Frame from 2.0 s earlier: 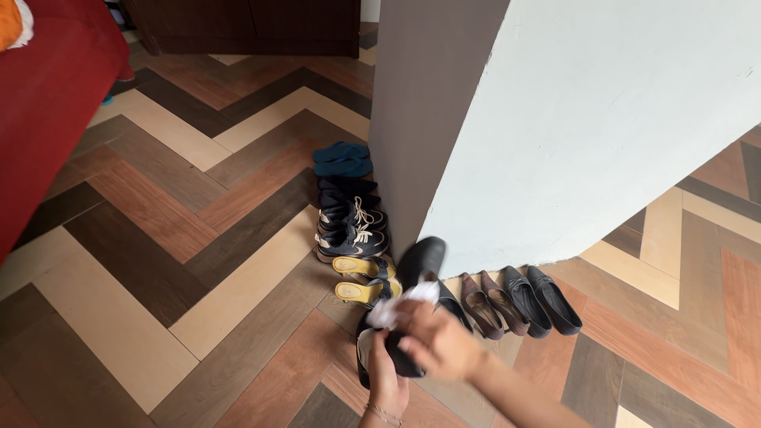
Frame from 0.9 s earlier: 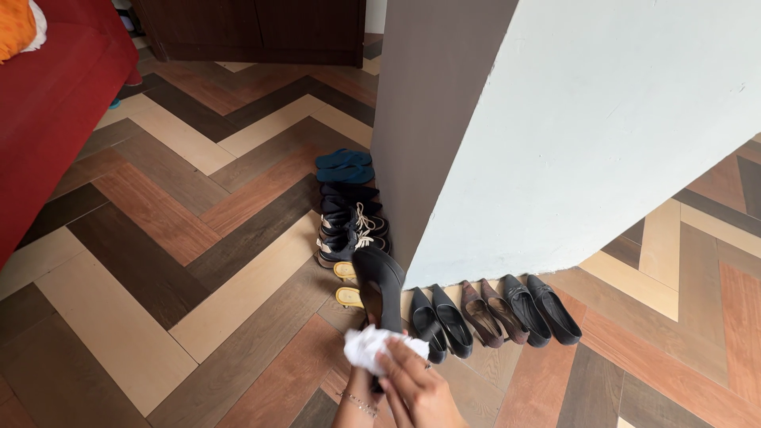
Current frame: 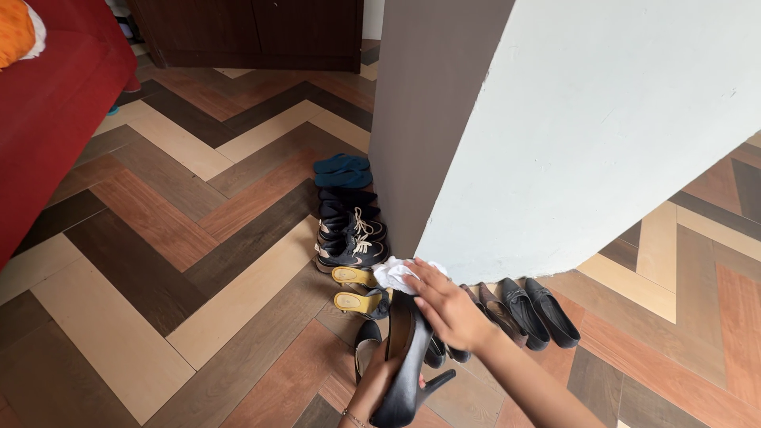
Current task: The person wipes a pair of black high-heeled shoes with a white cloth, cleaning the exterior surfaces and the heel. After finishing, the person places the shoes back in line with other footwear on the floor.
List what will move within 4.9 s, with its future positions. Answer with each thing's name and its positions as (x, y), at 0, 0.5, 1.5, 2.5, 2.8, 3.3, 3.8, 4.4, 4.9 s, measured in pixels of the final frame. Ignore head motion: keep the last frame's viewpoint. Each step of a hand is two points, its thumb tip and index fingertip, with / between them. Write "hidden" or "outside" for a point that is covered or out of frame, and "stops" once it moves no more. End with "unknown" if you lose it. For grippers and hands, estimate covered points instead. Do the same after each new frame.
black high-heeled shoe: (407, 345) (412, 348) (400, 326) (414, 339) (429, 344) (410, 336) (418, 334) (422, 334) (420, 323)
white cloth: (402, 275) (406, 262) (439, 326) (420, 337) (436, 338) (423, 327) (430, 324) (430, 311) (426, 295)
left hand: (407, 352)/(413, 347) (412, 358)/(420, 354) (398, 324)/(408, 317) (404, 341)/(400, 343) (426, 364)/(413, 355) (417, 389)/(399, 334) (423, 391)/(404, 335) (429, 389)/(406, 337) (425, 374)/(402, 321)
right hand: (422, 302)/(406, 277) (428, 279)/(418, 265) (472, 329)/(433, 319) (415, 379)/(406, 352) (425, 351)/(425, 335) (417, 355)/(413, 325) (420, 347)/(418, 323) (423, 334)/(421, 317) (426, 325)/(421, 310)

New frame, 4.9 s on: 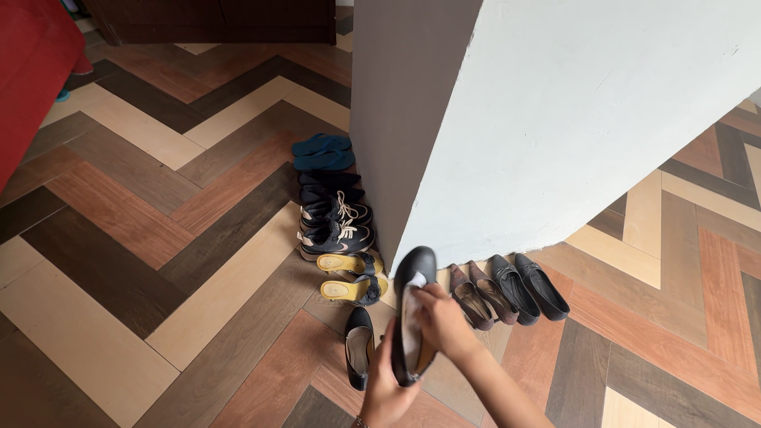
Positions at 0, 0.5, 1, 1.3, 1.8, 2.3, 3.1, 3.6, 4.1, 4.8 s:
black high-heeled shoe: (411, 315) (413, 310) (412, 305) (414, 308) (417, 308) (422, 310) (430, 312) (419, 312) (432, 342) (438, 358)
white cloth: (416, 285) (412, 307) (410, 309) (413, 306) (420, 326) (426, 323) (434, 316) (439, 312) (453, 288) (471, 297)
left hand: (420, 368)/(393, 315) (423, 368)/(395, 310) (421, 366)/(393, 308) (422, 366)/(396, 308) (421, 363)/(394, 307) (426, 369)/(400, 311) (434, 374)/(413, 310) (414, 375)/(410, 314) (401, 374)/(427, 339) (411, 404)/(420, 349)
right hand: (417, 317)/(411, 301) (416, 325)/(412, 317) (415, 335)/(410, 330) (423, 312)/(412, 300) (447, 339)/(423, 343) (456, 328)/(428, 336) (425, 366)/(415, 367) (458, 309)/(441, 295) (457, 318)/(443, 307) (469, 318)/(463, 307)

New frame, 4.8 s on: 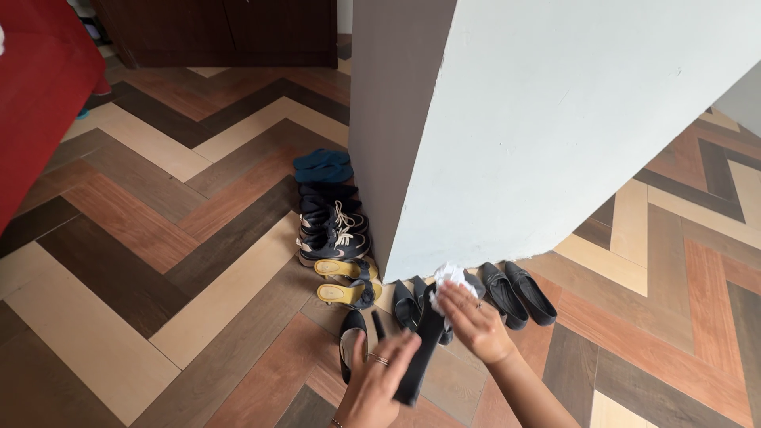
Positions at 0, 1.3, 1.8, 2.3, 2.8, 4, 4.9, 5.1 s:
black high-heeled shoe: (422, 342) (409, 331) (411, 335) (400, 322) (406, 301) (409, 292) (411, 288) (408, 286)
white cloth: (451, 284) (415, 294) (409, 286) (404, 282) (416, 251) (455, 208) (461, 195) (424, 227)
left hand: (397, 385)/(405, 333) (384, 327)/(387, 327) (408, 343)/(393, 328) (394, 329)/(386, 330) (400, 309)/(390, 297) (355, 287)/(373, 295) (356, 280)/(377, 294) (351, 278)/(373, 291)
right hand: (449, 303)/(443, 293) (417, 340)/(400, 318) (414, 337)/(406, 322) (408, 337)/(393, 314) (413, 307)/(398, 285) (426, 289)/(416, 236) (442, 265)/(429, 220) (419, 291)/(403, 245)

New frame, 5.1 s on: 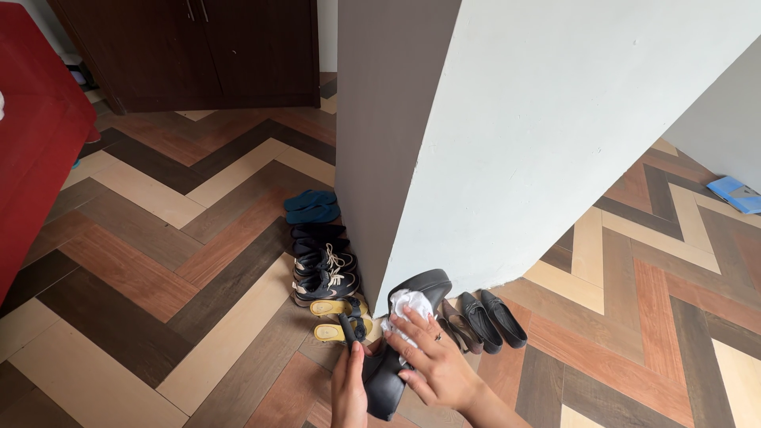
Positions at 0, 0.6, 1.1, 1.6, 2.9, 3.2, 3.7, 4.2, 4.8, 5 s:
black high-heeled shoe: (398, 347) (402, 347) (412, 344) (410, 338) (406, 303) (404, 302) (412, 313) (395, 317) (387, 324) (386, 325)
white cloth: (409, 310) (445, 267) (467, 264) (444, 264) (402, 332) (437, 325) (448, 311) (429, 320) (424, 285) (406, 309)
left hand: (353, 344)/(371, 353) (355, 344)/(372, 354) (363, 345)/(378, 356) (367, 338)/(383, 345) (361, 328)/(380, 329) (369, 330)/(391, 325) (374, 336)/(386, 331) (393, 338)/(388, 328) (367, 336)/(379, 330) (366, 335)/(378, 328)
right hand: (407, 362)/(394, 326) (429, 320)/(420, 286) (463, 297)/(453, 268) (440, 310)/(425, 283) (405, 383)/(391, 357) (435, 347)/(433, 330) (434, 313)/(435, 321) (431, 296)/(427, 304) (422, 321)/(408, 287) (419, 335)/(401, 302)

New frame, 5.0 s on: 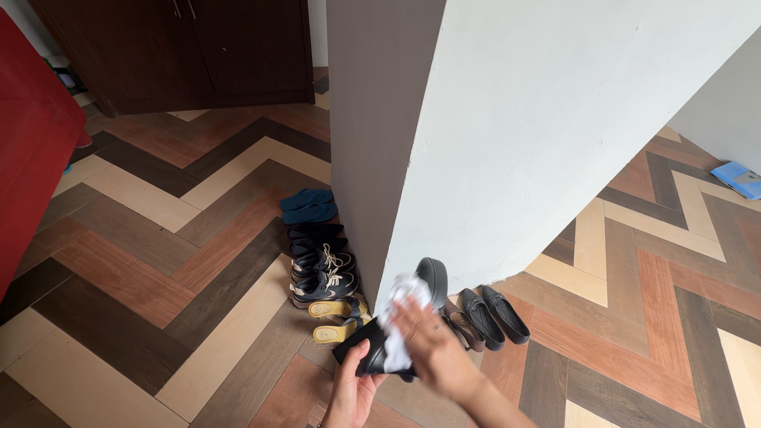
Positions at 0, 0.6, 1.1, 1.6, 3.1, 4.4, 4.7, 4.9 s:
black high-heeled shoe: (383, 331) (397, 340) (400, 336) (391, 328) (404, 305) (412, 310) (407, 315) (408, 316)
white cloth: (403, 315) (393, 337) (413, 322) (398, 348) (403, 335) (407, 334) (403, 324) (405, 327)
left hand: (362, 341)/(375, 332) (375, 330)/(381, 332) (419, 352)/(395, 317) (410, 348)/(388, 325) (374, 337)/(390, 334) (375, 334)/(401, 342) stops
right hand: (417, 342)/(398, 309) (405, 346)/(394, 323) (405, 328)/(406, 318) (400, 342)/(392, 324) (398, 357)/(390, 330) (432, 329)/(412, 324) (432, 331)/(415, 324) (427, 332)/(405, 316)

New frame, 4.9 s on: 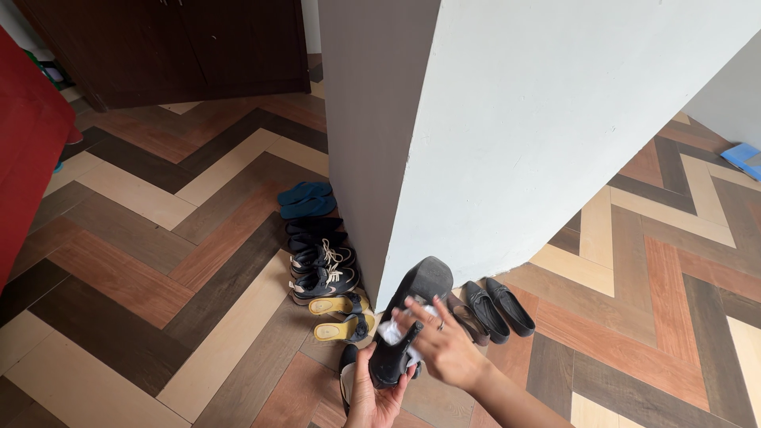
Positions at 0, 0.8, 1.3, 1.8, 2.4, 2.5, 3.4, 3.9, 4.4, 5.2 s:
black high-heeled shoe: (407, 321) (389, 341) (382, 351) (379, 343) (378, 349) (378, 349) (378, 349) hidden hidden hidden
black high-heeled shoe: (347, 377) (347, 377) (347, 377) (353, 368) (354, 376) (363, 364) (399, 351) (398, 340) (406, 339) (364, 321)
white cloth: (404, 329) (414, 367) (402, 373) (397, 360) (424, 359) (426, 345) (408, 314) (400, 344) (417, 352) (346, 350)
left hand: (371, 338)/(398, 346) (414, 404)/(402, 386) (398, 409)/(381, 378) (379, 409)/(361, 400) (366, 425)/(351, 422) (365, 420)/(352, 419) (386, 410)/(368, 423) (388, 405)/(382, 409) (401, 400)/(388, 409) (350, 349)/(364, 344)
right hand: (427, 334)/(404, 318) (408, 371)/(414, 370) (404, 373)/(408, 373) (401, 366)/(403, 364) (436, 347)/(422, 343) (437, 339)/(428, 329) (417, 338)/(401, 304) (405, 354)/(400, 339) (426, 326)/(418, 311) (360, 341)/(355, 335)

